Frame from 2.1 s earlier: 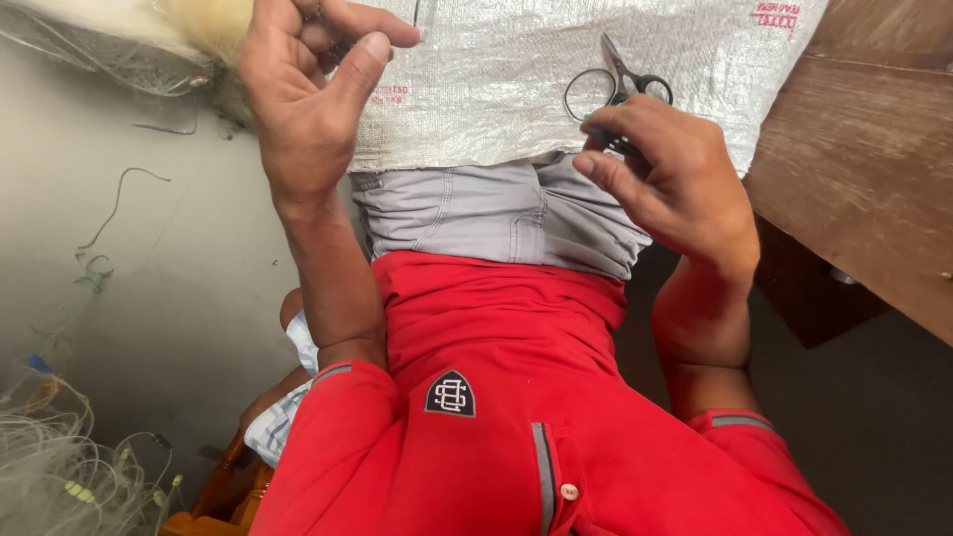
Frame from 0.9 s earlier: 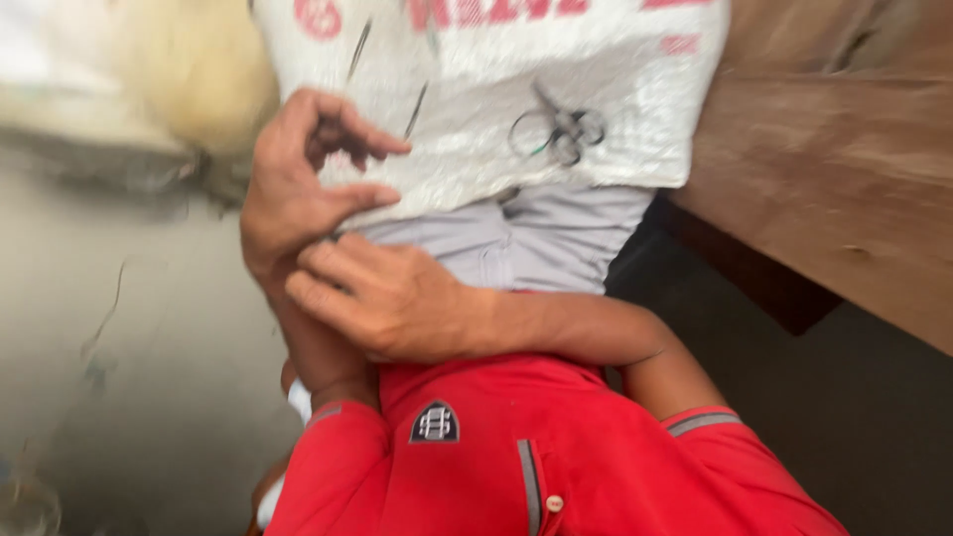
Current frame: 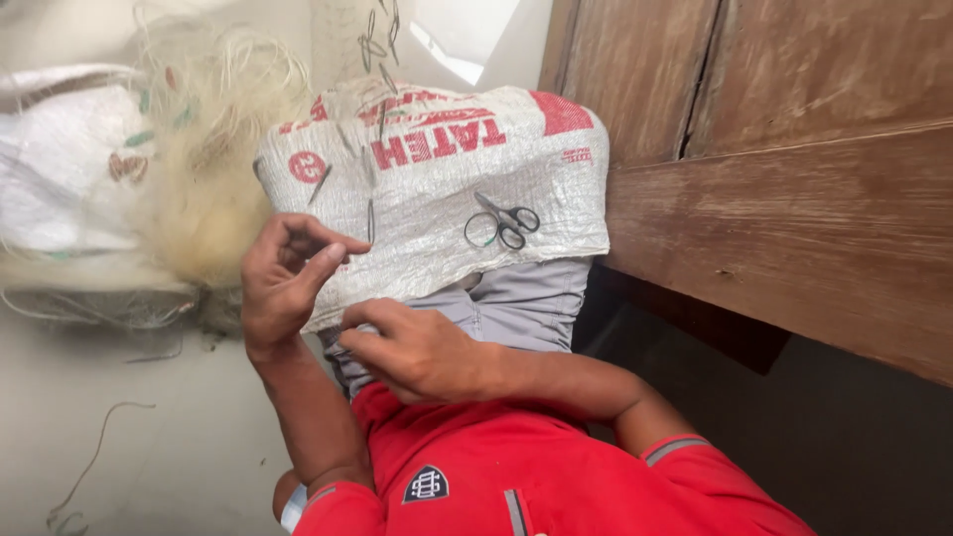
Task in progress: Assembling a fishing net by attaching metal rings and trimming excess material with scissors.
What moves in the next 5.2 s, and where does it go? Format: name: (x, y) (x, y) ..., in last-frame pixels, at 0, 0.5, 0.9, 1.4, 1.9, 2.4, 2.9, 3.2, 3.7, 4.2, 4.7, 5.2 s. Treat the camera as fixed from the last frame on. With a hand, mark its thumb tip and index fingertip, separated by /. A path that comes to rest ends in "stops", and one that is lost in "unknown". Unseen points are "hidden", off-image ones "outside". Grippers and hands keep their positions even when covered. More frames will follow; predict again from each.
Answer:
dark pointed netting needle: hidden (460, 253) (426, 235) (381, 225) (368, 235) (335, 268) (359, 247) (373, 235) (357, 239) (358, 238) (361, 251) (343, 240)
translucent fishing net with metal rings: (357, 164) (346, 161) (338, 181) (328, 185) (333, 184) (340, 183) (319, 185) (326, 181) (315, 181) (319, 184) (345, 173) (334, 137)
left hand: (346, 245)/(333, 236) (323, 234)/(309, 230) (329, 236)/(317, 233) (318, 241)/(307, 238) (314, 240)/(306, 238) (328, 244)/(318, 237) (314, 236)/(301, 235) (310, 237)/(301, 236) (305, 239)/(297, 238) (309, 241)/(301, 240) (344, 244)/(331, 238) (289, 242)/(278, 236)
right hand: (359, 351)/(335, 337) (456, 260)/(433, 252) (424, 239)/(406, 236) (383, 219)/(370, 225) (372, 232)/(362, 232) (342, 262)/(318, 252) (409, 259)/(402, 257) (384, 237)/(371, 227) (365, 235)/(352, 232) (367, 232)/(354, 229) (371, 248)/(352, 232) (346, 225)/(329, 200)

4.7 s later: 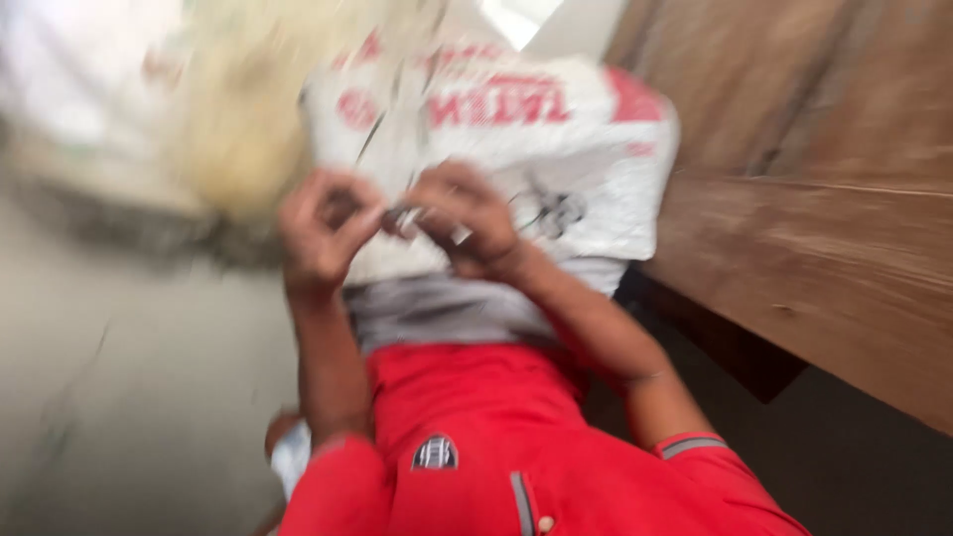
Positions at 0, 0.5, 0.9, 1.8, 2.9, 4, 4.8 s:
dark pointed netting needle: (410, 220) (394, 206) (397, 218) (403, 247) (464, 306) (526, 196) (561, 215)
translucent fishing net with metal rings: (398, 131) (393, 90) (386, 118) (407, 115) (387, 117) (393, 131) (400, 125)
left hand: (385, 206)/(372, 198) (329, 195)/(319, 187) (345, 193)/(335, 185) (379, 195)/(372, 184) (364, 185)/(357, 180) (399, 205)/(362, 184) (403, 197)/(366, 184)
right hand: (419, 219)/(404, 199) (398, 191)/(388, 162) (389, 218)/(373, 208) (403, 224)/(387, 211) (434, 314)/(427, 314) (504, 205)/(482, 203) (532, 235)/(520, 238)

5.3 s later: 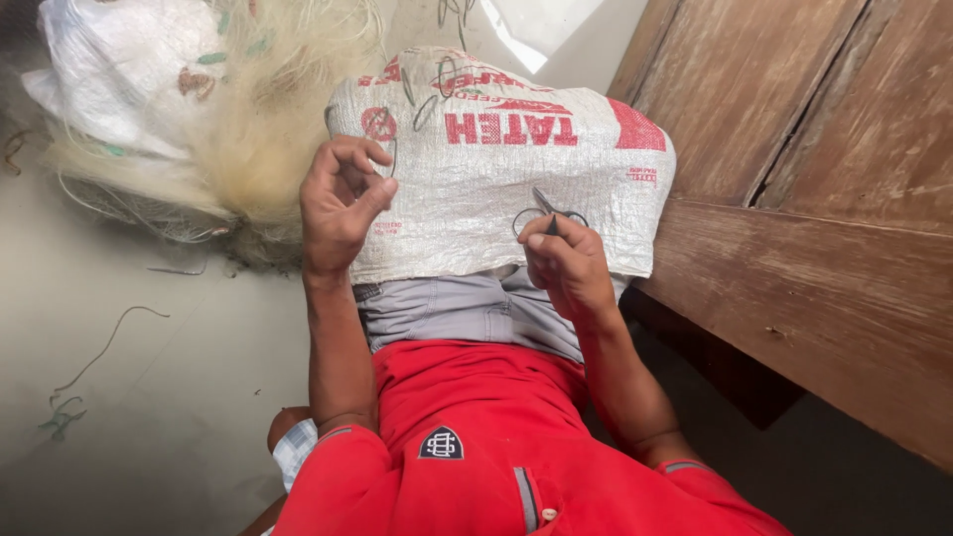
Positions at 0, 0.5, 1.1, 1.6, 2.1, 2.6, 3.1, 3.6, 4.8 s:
small black-handled scissors: (554, 213) (554, 213) (554, 213) (554, 213) (554, 213) (554, 213) (550, 223) (466, 262) (445, 230)
dark pointed netting needle: (551, 231) (563, 240) (579, 268) (543, 246) (511, 227) (509, 208) stops
translucent fishing net with metal rings: (405, 116) (408, 124) (422, 127) (427, 128) (423, 133) (435, 125) (426, 127) (434, 131) (433, 138)
left hand: (393, 177)/(368, 173) (387, 194)/(379, 180) (389, 196)/(382, 177) (392, 192)/(385, 179) (381, 212)/(382, 186) (401, 192)/(396, 172) (390, 190)/(384, 172) (400, 196)/(399, 180) (402, 208)/(404, 191)
right hand: (531, 241)/(522, 241) (543, 243)/(535, 240) (560, 271)/(547, 267) (542, 321)/(527, 325) (501, 228)/(494, 219) (566, 232)/(557, 216) (558, 243)/(567, 212) (453, 282)/(459, 245) (436, 239)/(450, 201)

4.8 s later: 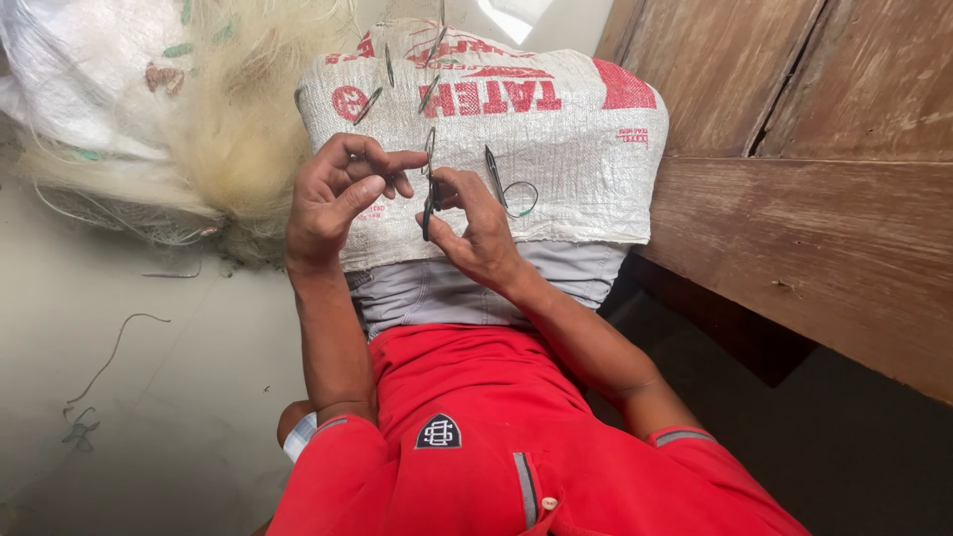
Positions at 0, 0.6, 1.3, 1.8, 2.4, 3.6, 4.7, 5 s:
small black-handled scissors: (429, 203) (488, 208) (472, 220) stops
translucent fishing net with metal rings: (405, 101) (313, 70) (256, 79) (247, 78) (455, 125) (433, 130) (428, 118) (417, 103)
left hand: (379, 181)/(380, 163) (258, 153)/(248, 134) (123, 221)/(121, 186) (51, 236)/(66, 199) (276, 111)/(276, 103) (224, 125)/(234, 120) (238, 138)/(244, 125) (211, 108)/(213, 94)
right hand: (421, 213)/(432, 172) (484, 221)/(493, 195) (389, 98)/(382, 103) outside (630, 147)/(626, 132) (629, 180)/(621, 176) (571, 183)/(565, 174) (535, 170)/(531, 162)

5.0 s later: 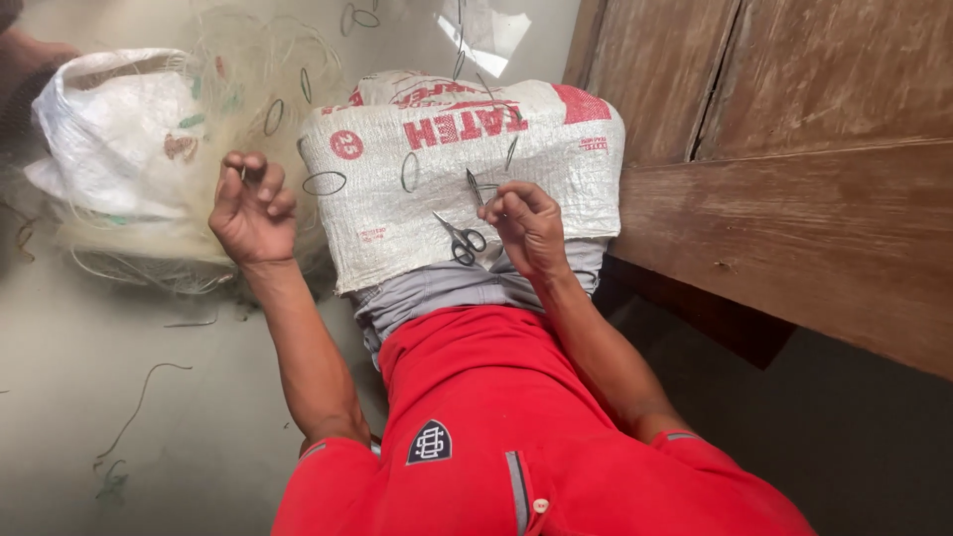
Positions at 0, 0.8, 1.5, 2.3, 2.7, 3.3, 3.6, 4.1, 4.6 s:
translucent fishing net with metal rings: (402, 152) (348, 119) (301, 136) (303, 147) (450, 148) (441, 141) (446, 158) (452, 157) (443, 154)
left hand: (233, 174)/(234, 163) (301, 164)/(337, 180) (170, 260)/(187, 252) (33, 299)/(47, 287) (282, 164)/(285, 158) (280, 162)/(278, 163) (291, 164)/(290, 163) (281, 163)/(282, 164) (278, 163)/(279, 161)
right hand: (507, 195)/(503, 189) (329, 195)/(320, 177) (409, 135)/(394, 140) (516, 94)/(513, 104) (622, 158)/(607, 161) (633, 162)/(624, 162) (636, 161)/(633, 155) (648, 137)/(653, 127) (624, 141)/(628, 133)

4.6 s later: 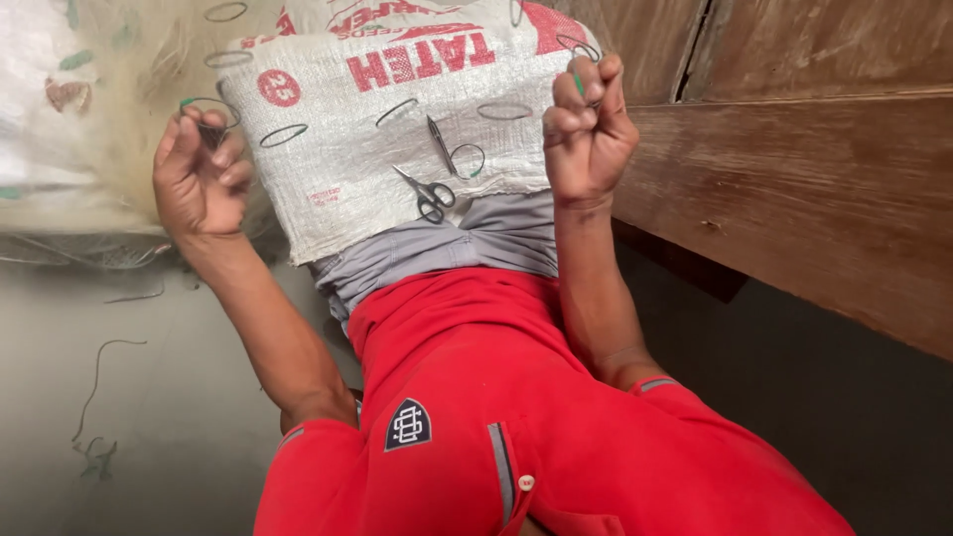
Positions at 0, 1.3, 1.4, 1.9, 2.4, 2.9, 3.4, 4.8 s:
translucent fishing net with metal rings: (396, 104) (345, 111) (342, 112) (332, 80) (323, 119) (288, 123) (304, 112) (325, 129)
left hand: (190, 122)/(191, 119) (248, 111)/(294, 127) (272, 100)/(340, 112) (232, 82)/(270, 67) (286, 153)/(266, 104) (302, 182)/(278, 124) (282, 143)/(236, 86) (295, 156)/(245, 77)
right hand: (607, 82)/(612, 73) (369, 169)/(360, 159) (351, 186)/(336, 179) (457, 161)/(439, 146) (440, 139)/(433, 128) (330, 126)/(339, 129) (372, 178)/(366, 174) (350, 220)/(354, 198)

